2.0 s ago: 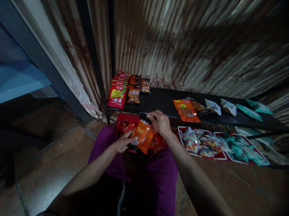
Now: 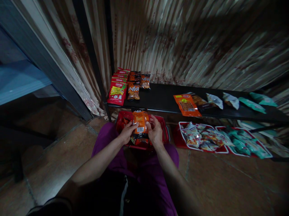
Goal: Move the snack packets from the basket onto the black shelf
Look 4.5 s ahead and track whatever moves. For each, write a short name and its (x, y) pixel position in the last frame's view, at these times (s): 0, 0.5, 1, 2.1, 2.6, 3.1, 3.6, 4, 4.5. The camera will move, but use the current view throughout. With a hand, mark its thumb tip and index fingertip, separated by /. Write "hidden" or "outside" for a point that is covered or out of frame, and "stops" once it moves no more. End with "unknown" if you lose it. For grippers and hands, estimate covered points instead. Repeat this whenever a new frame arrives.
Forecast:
orange and black snack packet: (141, 124) (139, 124) (141, 120) (145, 121) (145, 119) (152, 102) (153, 83) (151, 79) (148, 85)
left hand: (140, 123)/(139, 122) (141, 124)/(139, 120) (144, 127)/(144, 121) (142, 128)/(141, 128) (142, 128)/(139, 129) (147, 112)/(146, 111) (149, 98)/(148, 92) (150, 95)/(150, 89) (150, 97)/(150, 87)
right hand: (147, 122)/(150, 115) (145, 125)/(142, 118) (149, 123)/(141, 119) (149, 121)/(144, 120) (149, 120)/(145, 120) (153, 103)/(153, 102) (154, 84)/(156, 81) (152, 80)/(153, 79) (149, 87)/(150, 84)

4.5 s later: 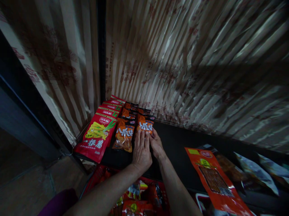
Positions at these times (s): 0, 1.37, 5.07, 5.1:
left hand: (147, 150)/(148, 134) (148, 149)/(145, 131) (146, 144)/(148, 131) (146, 145)/(148, 131)

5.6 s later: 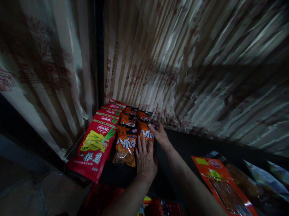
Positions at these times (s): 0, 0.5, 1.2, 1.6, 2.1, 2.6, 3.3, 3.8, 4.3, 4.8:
left hand: (152, 158)/(151, 140) (149, 154)/(150, 138) (147, 154)/(149, 140) (146, 154)/(149, 139) (145, 152)/(149, 139) (145, 152)/(148, 138) (148, 155)/(148, 138) stops

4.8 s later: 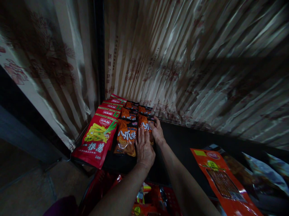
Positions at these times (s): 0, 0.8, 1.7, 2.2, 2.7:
left hand: (147, 146)/(147, 130) (146, 146)/(147, 130) (129, 152)/(129, 137) (123, 148)/(122, 137) (122, 150)/(123, 137)
right hand: (150, 122)/(154, 117) (150, 123)/(158, 118) (144, 142)/(144, 133) (131, 144)/(133, 136) (130, 146)/(131, 137)

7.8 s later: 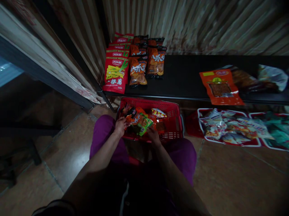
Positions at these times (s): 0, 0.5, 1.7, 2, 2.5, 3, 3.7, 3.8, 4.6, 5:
orange and black snack packet: (135, 117) (142, 117) (148, 120) (148, 120) (150, 114) (153, 116) (155, 119) (149, 119) (155, 125) (155, 117)
green snack packet: (144, 125) (137, 179) stops
left hand: (128, 118)/(126, 119) (133, 111)/(133, 112) (143, 127)/(143, 117) (142, 128)/(142, 117) (146, 125)/(142, 113) (148, 126)/(145, 115) (148, 97)/(147, 101) (142, 95)/(142, 97) (139, 98)/(138, 103) (148, 110)/(147, 110)
right hand: (147, 125)/(146, 125) (152, 122)/(151, 121) (156, 113)/(156, 109) (155, 112)/(155, 112) (161, 101)/(157, 105) (166, 93)/(164, 98) (153, 92)/(152, 95) (157, 94)/(156, 93) (167, 91)/(168, 101) (173, 88)/(176, 98)

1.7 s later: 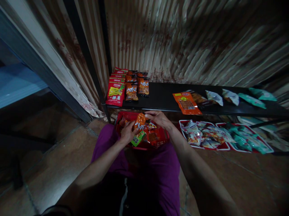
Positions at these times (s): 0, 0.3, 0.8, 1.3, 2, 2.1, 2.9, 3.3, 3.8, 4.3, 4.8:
orange and black snack packet: (140, 122) (140, 122) (142, 118) (143, 119) (144, 119) (141, 119) (144, 123) (144, 118) (145, 120) (141, 120) (135, 113)
left hand: (137, 129)/(137, 122) (136, 130)/(136, 121) (139, 127)/(136, 118) (141, 127)/(138, 120) (139, 105)/(139, 108) (135, 104)/(135, 106) (134, 106)/(133, 109) (139, 112)/(139, 114) (141, 119)/(140, 120) (137, 118)/(135, 119) (133, 112)/(131, 115)
right hand: (145, 116)/(145, 114) (144, 114)/(144, 115) (147, 108)/(145, 111) (149, 103)/(149, 106) (142, 102)/(141, 104) (144, 103)/(144, 103) (149, 102)/(151, 108) (153, 100)/(156, 106) (153, 102)/(155, 108) (150, 107)/(152, 108) (143, 124)/(145, 124)

